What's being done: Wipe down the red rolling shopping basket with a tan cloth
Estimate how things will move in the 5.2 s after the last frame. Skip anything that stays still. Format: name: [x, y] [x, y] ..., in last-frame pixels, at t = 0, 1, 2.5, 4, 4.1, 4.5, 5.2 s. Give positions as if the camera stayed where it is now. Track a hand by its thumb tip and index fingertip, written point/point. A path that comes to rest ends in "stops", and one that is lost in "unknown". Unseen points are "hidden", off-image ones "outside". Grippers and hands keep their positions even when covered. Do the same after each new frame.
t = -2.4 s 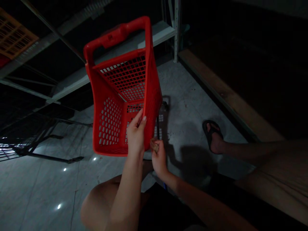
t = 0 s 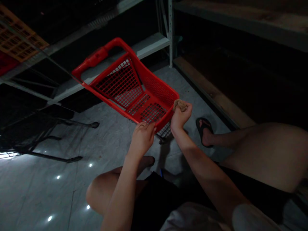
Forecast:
red rolling shopping basket: [132, 93] [126, 101] [118, 108] [127, 109] [126, 109] [123, 110] [111, 121]
tan cloth: [180, 105] [163, 130] [165, 135] [166, 117] [166, 117] [167, 112] [166, 113]
left hand: [154, 128]/[156, 126] [158, 125]/[158, 121] [162, 130]/[162, 130] [154, 137]/[156, 137] [154, 137]/[156, 137] [155, 139]/[156, 138] [103, 133]/[102, 128]
right hand: [178, 106]/[182, 103] [162, 130]/[164, 126] [163, 137]/[165, 137] [166, 119]/[166, 112] [166, 121]/[166, 113] [167, 116]/[166, 110] [164, 120]/[162, 108]

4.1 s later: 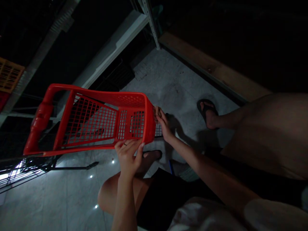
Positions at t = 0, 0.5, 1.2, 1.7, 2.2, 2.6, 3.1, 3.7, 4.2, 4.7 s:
red rolling shopping basket: [103, 122] [100, 124] [95, 136] [93, 136] [95, 136] [115, 131] [116, 123] [112, 115] [106, 107] [110, 106]
tan cloth: [156, 114] [157, 107] [151, 113] [99, 142] [124, 132] [69, 173] [93, 152] [109, 142] [115, 128] [132, 123]
left hand: [142, 144]/[146, 142] [143, 145]/[146, 143] [91, 151]/[91, 144] [92, 153]/[95, 152] [129, 144]/[115, 128] [68, 173]/[65, 164] [99, 152]/[100, 145] [114, 142]/[104, 137] [117, 127]/[105, 126] [138, 124]/[127, 118]
right hand: [157, 118]/[157, 109] [158, 112]/[155, 105] [152, 120]/[146, 108] [101, 146]/[90, 142] [120, 141]/[116, 122] [132, 146]/[130, 137] [134, 135]/[134, 130] [151, 115]/[152, 111] [137, 114]/[147, 114] unknown

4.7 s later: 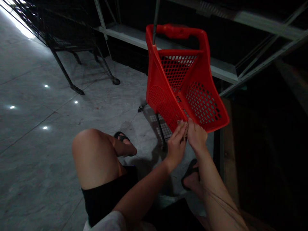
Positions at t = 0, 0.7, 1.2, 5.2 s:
red rolling shopping basket: [179, 96] [181, 100] [192, 119] [227, 126]
tan cloth: [182, 128] [162, 103] [145, 104] [174, 72]
left hand: [184, 133]/[187, 121] [164, 112]/[165, 99] [143, 110]/[138, 96] [160, 78]/[176, 67]

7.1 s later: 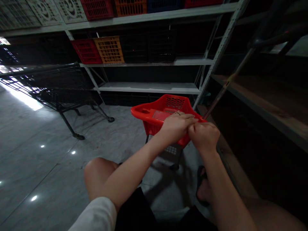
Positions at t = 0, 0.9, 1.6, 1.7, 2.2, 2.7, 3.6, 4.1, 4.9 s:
red rolling shopping basket: hidden [174, 123] [187, 123] [185, 126] [186, 131] [183, 132] [184, 140] [191, 141] [197, 136]
tan cloth: hidden [178, 114] [183, 148] [184, 155] [167, 133] [157, 121] [222, 166] [205, 128] [196, 121]
left hand: [188, 124]/[198, 121] [161, 125]/[171, 117] [177, 148]/[182, 138] [174, 145]/[182, 137] [178, 147]/[190, 138] [156, 125]/[160, 120] [210, 168]/[232, 159] [205, 116]/[210, 116] [204, 111]/[213, 112]

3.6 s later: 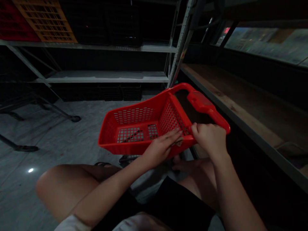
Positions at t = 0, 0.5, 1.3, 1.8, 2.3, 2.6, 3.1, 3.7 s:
red rolling shopping basket: [152, 125] [156, 125] [160, 119] [151, 120] [147, 125] [144, 124] [149, 121] [142, 121]
tan cloth: [179, 140] [170, 112] [163, 106] [167, 111] [174, 116] [179, 121] [140, 150] [177, 131]
left hand: [171, 144]/[185, 133] [168, 100]/[173, 100] [168, 96]/[175, 97] [176, 132]/[188, 127] [151, 140]/[156, 137] [177, 123]/[185, 115] [135, 154]/[147, 145] [178, 131]/[176, 122]
right hand: [195, 124]/[198, 132] [191, 125]/[191, 134] [191, 124]/[191, 132] [197, 114]/[195, 119] [192, 110]/[193, 115] [189, 108]/[189, 113] stops

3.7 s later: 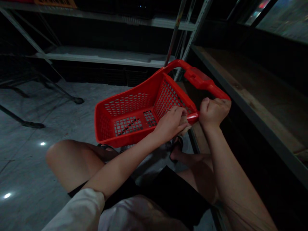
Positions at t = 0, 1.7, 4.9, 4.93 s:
red rolling shopping basket: [147, 109] [157, 107] [151, 116] [151, 116]
tan cloth: [185, 123] [125, 141] hidden hidden
left hand: [186, 123]/[185, 113] [117, 144]/[119, 141] unknown
right hand: [204, 100]/[199, 106] [210, 94]/[207, 100] [175, 108]/[173, 101] [175, 108]/[173, 101]

